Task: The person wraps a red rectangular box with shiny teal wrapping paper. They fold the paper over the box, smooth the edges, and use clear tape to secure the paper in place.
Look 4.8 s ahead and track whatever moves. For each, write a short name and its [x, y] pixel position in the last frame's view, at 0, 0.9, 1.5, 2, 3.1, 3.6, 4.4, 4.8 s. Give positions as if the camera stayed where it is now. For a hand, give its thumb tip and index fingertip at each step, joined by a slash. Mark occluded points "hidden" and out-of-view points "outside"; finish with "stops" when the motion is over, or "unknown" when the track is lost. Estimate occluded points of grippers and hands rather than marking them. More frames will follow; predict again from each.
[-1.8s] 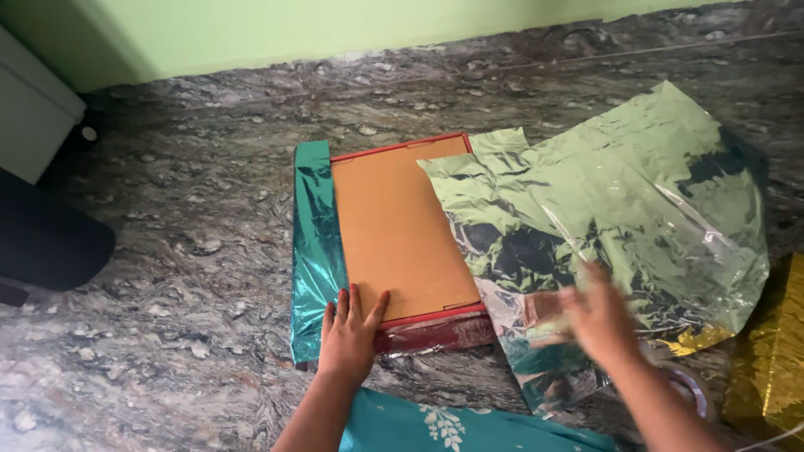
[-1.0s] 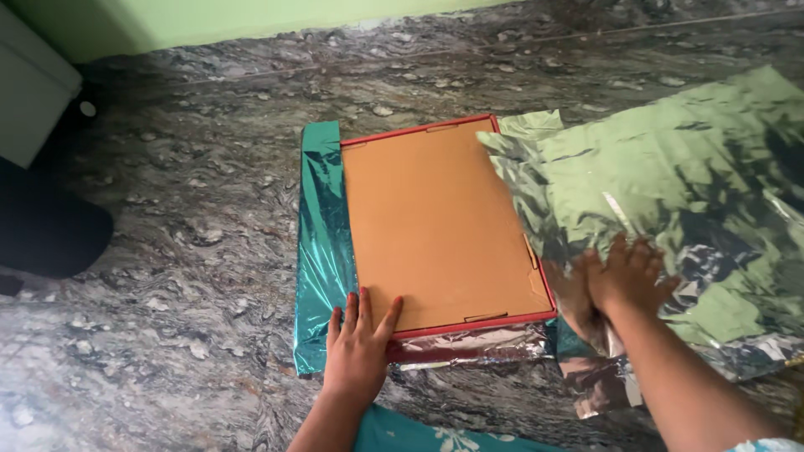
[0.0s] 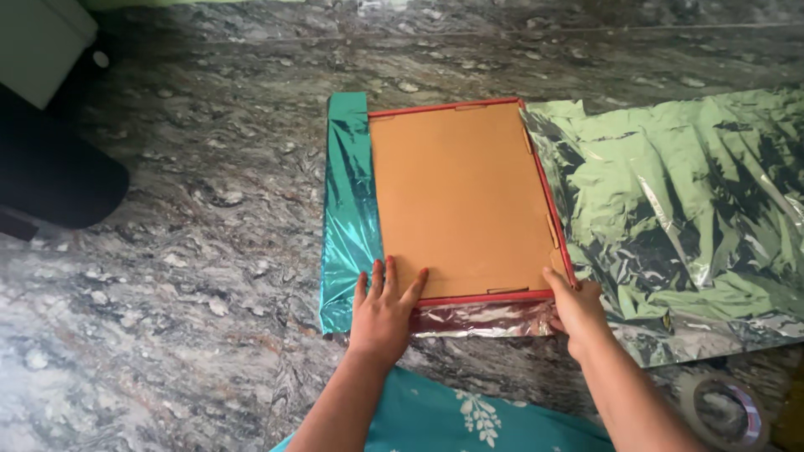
red rectangular cardboard box: [452, 207] [408, 152] [404, 149] [405, 152] [427, 161] [432, 167] [447, 197] [446, 198]
shiny teal wrapping paper sheet: [349, 211] [312, 212] [307, 211] [307, 210] [316, 209] [321, 210] [338, 211] [340, 209]
shiny teal wrapping paper sheet: [691, 226] [691, 226] [677, 216] [614, 201] [580, 198] [586, 204] [613, 205] [613, 205]
left hand: [404, 302]/[424, 265] [387, 288]/[361, 254] [381, 290]/[355, 257] [382, 291]/[358, 258] [391, 292]/[379, 255] [394, 292]/[391, 256] [401, 296]/[414, 264] [400, 301]/[412, 262]
right hand: [549, 273]/[553, 286] [550, 220]/[549, 208] [566, 284]/[569, 281] [450, 211]/[457, 186] [471, 310]/[485, 272] [448, 315]/[466, 278] [445, 320]/[469, 288] [448, 321]/[474, 291]

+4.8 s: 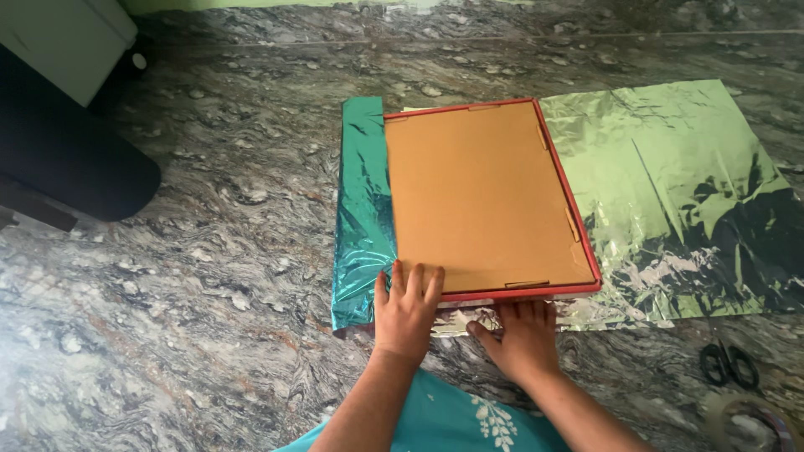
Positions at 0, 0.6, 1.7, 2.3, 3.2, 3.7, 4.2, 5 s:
red rectangular cardboard box: [472, 201] [476, 207] [529, 196] [553, 198] [564, 187] [569, 179] [573, 181] [567, 193]
shiny teal wrapping paper sheet: [364, 211] [369, 219] [400, 179] [460, 193] [462, 198] [449, 200] [464, 190] [467, 195]
left hand: [423, 305]/[436, 266] [430, 308]/[449, 266] [393, 258]/[382, 213] [502, 265]/[522, 205] [569, 396]/[581, 366] [574, 360]/[580, 337] [558, 347]/[574, 333] [523, 290]/[498, 237]
right hand: [472, 326]/[499, 297] [555, 277]/[553, 270] [620, 279]/[609, 267] [609, 280]/[601, 267] [621, 278]/[613, 264] [634, 270]/[627, 255] [634, 272]/[608, 264] [618, 284]/[600, 273]

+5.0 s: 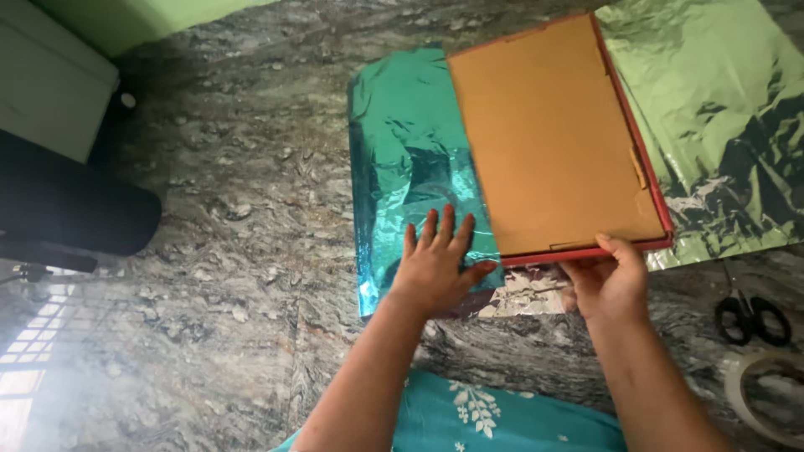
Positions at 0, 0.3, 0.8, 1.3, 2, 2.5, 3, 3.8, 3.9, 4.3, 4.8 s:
red rectangular cardboard box: [540, 148] [534, 152] [523, 159] [490, 175] [471, 179] [474, 178] [469, 183] [467, 172] [462, 173] [428, 166] [428, 177]
shiny teal wrapping paper sheet: [417, 176] [435, 180] [438, 185] [415, 190] [413, 204] [408, 202] [403, 205] [394, 192] [393, 195] [371, 192] [363, 207]
left hand: [494, 263]/[466, 210] [523, 250]/[496, 202] [385, 241]/[345, 221] [382, 259]/[368, 237] [390, 266]/[379, 247] [387, 267]/[370, 250] [386, 263]/[374, 249] [375, 248]/[373, 240] [374, 248]/[373, 240] [357, 245]/[357, 237] [334, 253]/[352, 253]
right hand: [606, 240]/[590, 229] [598, 240]/[592, 216] [603, 244]/[597, 224] [579, 256]/[573, 244] [474, 332]/[472, 320] [418, 342]/[413, 328] [408, 342]/[403, 327] [458, 325]/[458, 315] [507, 301]/[508, 287] [489, 327]/[501, 272] [513, 274]/[538, 246]

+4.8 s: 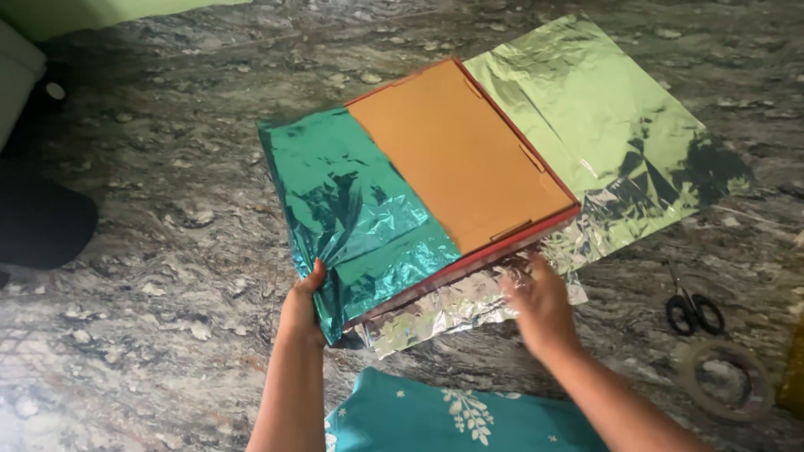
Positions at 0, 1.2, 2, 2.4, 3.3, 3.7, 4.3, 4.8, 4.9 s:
red rectangular cardboard box: [415, 188] [458, 180] [502, 148] [508, 141] [510, 140] [516, 115] [486, 151] [477, 182] [470, 186]
shiny teal wrapping paper sheet: [352, 216] [330, 221] [316, 233] [317, 228] [318, 228] [316, 223] [307, 242] [268, 243] [265, 244]
left hand: [320, 263]/[337, 263] [434, 342]/[423, 332] [399, 337]/[384, 292] [396, 339]/[386, 272] [384, 351]/[375, 321] [378, 330]/[370, 285] [264, 275]/[262, 277] [210, 269]/[218, 274] [218, 269]/[224, 274]
right hand: [502, 278]/[521, 253] [549, 243]/[535, 235] [602, 215]/[593, 194] [608, 214]/[596, 191] [615, 214]/[599, 193] [623, 213]/[604, 189] [596, 235]/[586, 218] [577, 252]/[571, 232] [572, 252]/[564, 233]

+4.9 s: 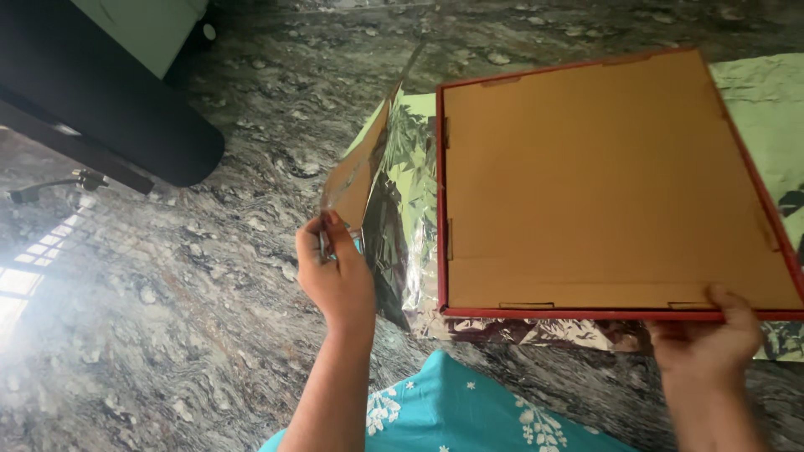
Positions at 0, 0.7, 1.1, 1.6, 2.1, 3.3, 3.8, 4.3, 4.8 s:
red rectangular cardboard box: [597, 186] [592, 190] [589, 175] [582, 185] [569, 186] [582, 205] [566, 202] stops
shiny teal wrapping paper sheet: [379, 203] [393, 195] [398, 191] [396, 198] [436, 169] [509, 212] [505, 208] [519, 213] [526, 213]
shiny teal wrapping paper sheet: [769, 144] [769, 144] [769, 144] [769, 144] [769, 144] [769, 144] [769, 144] outside outside
left hand: [333, 218]/[335, 224] [348, 221]/[345, 222] [364, 230]/[356, 221] [372, 227]/[362, 221] [426, 252]/[425, 211] [560, 321]/[567, 296] [584, 329]/[575, 293] [594, 363]/[583, 294] [612, 351]/[582, 304]
right hand: [719, 289]/[707, 264] [697, 290]/[688, 264] [699, 279]/[687, 255] [692, 287]/[668, 261] [660, 290]/[635, 272] [628, 310]/[656, 304] [738, 323]/[761, 337] outside outside

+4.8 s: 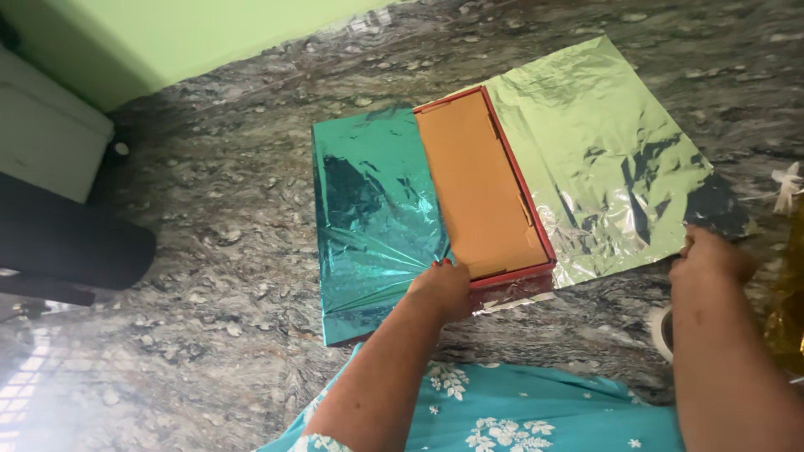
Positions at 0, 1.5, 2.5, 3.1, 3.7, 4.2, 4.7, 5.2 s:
red rectangular cardboard box: [437, 201] [437, 201] [437, 201] [435, 198] [438, 201] [438, 198] [425, 188] [409, 170]
shiny teal wrapping paper sheet: [377, 220] [382, 217] [356, 263] [365, 232] [368, 221] [366, 224] [348, 217] [292, 214]
left hand: [482, 307]/[457, 278] [464, 316]/[458, 252] [307, 344]/[271, 294] [336, 345]/[311, 294] [346, 343]/[297, 280] [342, 344]/[286, 290] [305, 327]/[264, 294] [338, 327]/[338, 323]
right hand: [696, 227]/[716, 238] [694, 209]/[675, 199] [689, 278]/[685, 279] [604, 254]/[604, 254] [525, 248]/[532, 251] [529, 232]/[527, 231] [528, 224]/[516, 216] [488, 227]/[478, 220]

